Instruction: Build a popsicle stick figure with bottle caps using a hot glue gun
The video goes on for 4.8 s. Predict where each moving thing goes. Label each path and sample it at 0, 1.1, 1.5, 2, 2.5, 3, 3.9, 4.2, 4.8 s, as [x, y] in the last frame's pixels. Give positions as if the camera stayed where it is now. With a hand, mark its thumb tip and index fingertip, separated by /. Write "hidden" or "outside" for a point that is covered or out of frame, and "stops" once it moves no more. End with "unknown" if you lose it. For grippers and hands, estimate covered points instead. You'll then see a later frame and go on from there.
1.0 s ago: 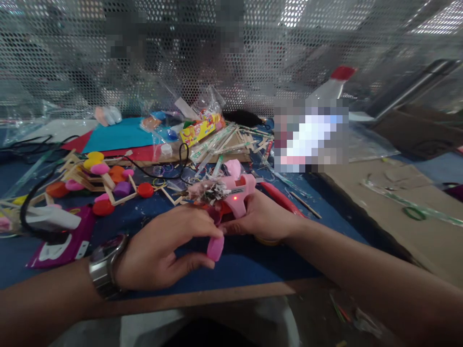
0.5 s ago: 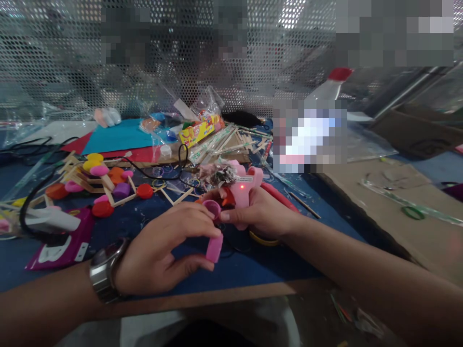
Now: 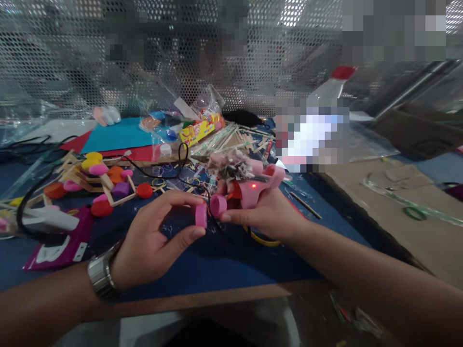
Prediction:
pink hot glue gun: [242, 173] [244, 192] [246, 193] [249, 187] [248, 186] [246, 187] [243, 185] [239, 186] [234, 191]
pink bottle cap: [218, 205] [216, 216] [217, 215] [216, 213] [217, 215] [217, 216] [215, 208] [213, 209] [213, 212]
left hand: [203, 228]/[203, 206] [209, 228]/[205, 207] [211, 230]/[206, 208] [207, 229]/[203, 204] [210, 231]/[206, 209] [212, 231]/[206, 212] [211, 210]/[207, 211] [216, 219]/[214, 215] [216, 225]/[214, 221]
right hand: [217, 221]/[224, 197] [205, 234]/[209, 212] [206, 237]/[208, 211] [215, 234]/[211, 200] [213, 235]/[215, 207] [212, 231]/[208, 200] [212, 223]/[212, 202] [211, 222]/[213, 206] [210, 226]/[201, 205]

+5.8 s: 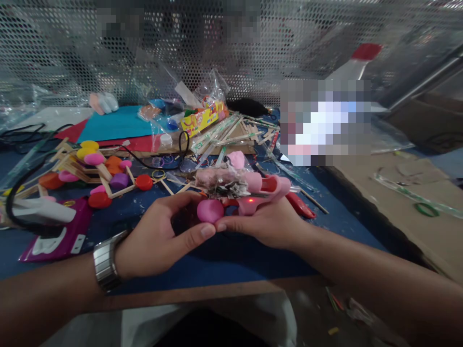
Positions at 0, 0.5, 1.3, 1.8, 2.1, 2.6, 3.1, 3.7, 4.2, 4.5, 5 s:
pink hot glue gun: [239, 185] [250, 180] [252, 183] [249, 185] [248, 187] [245, 187] [247, 188] [245, 186] [256, 159] [255, 164] [248, 164]
pink bottle cap: [208, 211] [211, 207] [211, 211] [207, 204] [205, 206] [206, 209] [207, 209] [208, 209] [185, 184] [200, 201] [199, 218]
pink bottle cap: [213, 209] [217, 204] [218, 210] [214, 203] [212, 205] [213, 208] [214, 208] [215, 207] [191, 180] [206, 200] [203, 216]
left hand: [219, 229]/[216, 209] [212, 220]/[207, 199] [209, 220]/[211, 207] [209, 217]/[207, 198] [208, 219]/[207, 197] [212, 221]/[206, 199] [217, 224]/[205, 204] [218, 223]/[206, 209] [197, 190]/[190, 175] [208, 207]/[205, 194] [202, 209]/[201, 203]
right hand: [207, 231]/[203, 200] [209, 219]/[211, 194] [204, 223]/[209, 206] [210, 217]/[206, 196] [209, 217]/[204, 190] [211, 220]/[201, 190] [208, 223]/[202, 196] [211, 223]/[202, 195] [227, 176]/[233, 180] [224, 180]/[233, 188] [228, 174]/[231, 191]

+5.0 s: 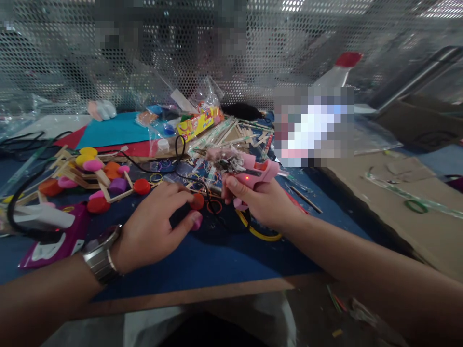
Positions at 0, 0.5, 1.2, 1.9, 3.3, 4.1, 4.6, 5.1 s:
pink hot glue gun: [240, 168] [239, 163] [239, 162] [248, 157] [259, 151] [246, 162] [246, 163] [247, 169]
pink bottle cap: [196, 221] [196, 223] [185, 218] [182, 220] [177, 217] stops
pink bottle cap: [200, 219] [198, 221] [190, 217] [187, 219] [183, 217] stops
orange bottle cap: [198, 201] [199, 206] [200, 208] [200, 218] stops
L-shaped wooden stick piece: hidden hidden hidden hidden hidden [189, 199] [204, 200] [209, 202]
left hand: [199, 212]/[197, 206] [200, 213]/[202, 202] [194, 221]/[204, 197] [195, 224]/[203, 215] [201, 221]/[195, 199] [193, 210]/[185, 202] [192, 212]/[189, 210] [197, 213]/[203, 210]
right hand: [221, 178]/[226, 193] [231, 195]/[223, 176] [229, 201]/[218, 168] [227, 180]/[227, 170] [234, 165]/[229, 168] [212, 197]/[221, 192] [215, 195]/[219, 188] [213, 205]/[222, 194]

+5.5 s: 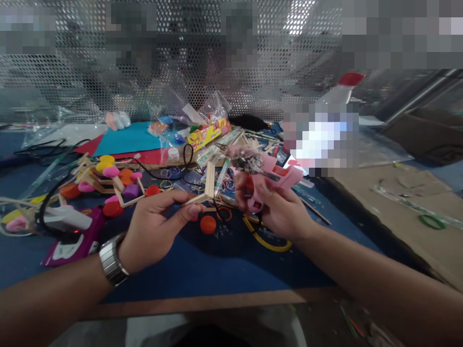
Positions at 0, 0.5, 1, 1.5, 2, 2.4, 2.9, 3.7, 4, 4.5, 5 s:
pink hot glue gun: [260, 169] [253, 165] [258, 171] [252, 181] [265, 158] [280, 143] [272, 150] [251, 232] [255, 223] [265, 160] [264, 159]
L-shaped wooden stick piece: [208, 192] [178, 180] [185, 181] [202, 202] [193, 190] [193, 190] [184, 181] [199, 196] [198, 194] [195, 190] [195, 191]
left hand: [202, 204]/[203, 203] [190, 189]/[191, 192] [188, 191]/[196, 203] [203, 211]/[209, 230] [192, 199]/[202, 218] [195, 198]/[202, 218] [188, 192]/[200, 198] [200, 205]/[207, 213] [201, 204]/[208, 215] [193, 199]/[207, 208] [193, 195]/[208, 206]
right hand: [256, 181]/[243, 192] [252, 169]/[242, 188] [230, 203]/[246, 194] [230, 211]/[229, 207] [237, 191]/[225, 177] [251, 169]/[247, 157] [243, 174]/[251, 174] [233, 238]/[207, 212] [233, 231]/[212, 203] [236, 184]/[255, 188] [236, 188]/[237, 176]

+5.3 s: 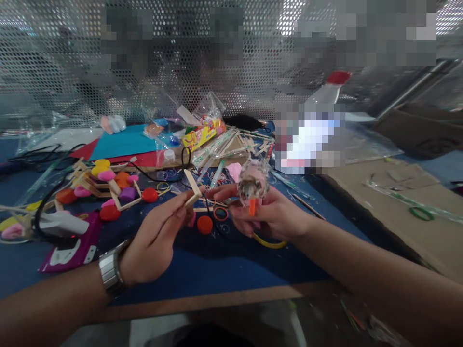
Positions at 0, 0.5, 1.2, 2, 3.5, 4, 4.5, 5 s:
pink hot glue gun: [253, 183] [240, 205] [241, 197] [251, 171] hidden [253, 184] [262, 205] [269, 217]
L-shaped wooden stick piece: [196, 192] [200, 190] [198, 188] [196, 185] [200, 189] [205, 191] [211, 206] [203, 200]
left hand: [190, 202]/[206, 204] [198, 208]/[211, 197] [197, 205]/[206, 188] [194, 205]/[202, 185] [195, 206]/[208, 202] [194, 207]/[209, 196] [202, 213]/[208, 226] [203, 216]/[214, 237]
right hand: [230, 214]/[230, 213] [231, 241]/[238, 230] [226, 233]/[238, 226] [225, 204]/[237, 198] unknown

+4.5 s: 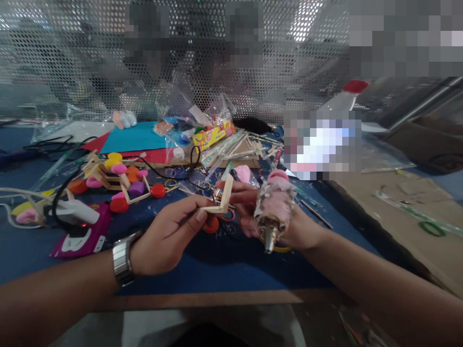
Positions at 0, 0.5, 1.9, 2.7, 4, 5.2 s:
pink hot glue gun: [275, 205] [281, 218] [272, 213] [272, 213] [278, 182] [299, 197]
L-shaped wooden stick piece: [224, 203] [217, 197] [219, 186] [219, 186] [230, 206] [239, 254]
left hand: [215, 209]/[218, 223] [218, 211]/[224, 234] [208, 204]/[218, 191] [208, 204]/[218, 191] [210, 213]/[227, 208] [223, 239]/[232, 245]
right hand: [236, 226]/[227, 213] [239, 231]/[221, 201] [244, 232]/[221, 200] [239, 234]/[218, 199] [245, 212]/[244, 197] [267, 243]/[250, 231]

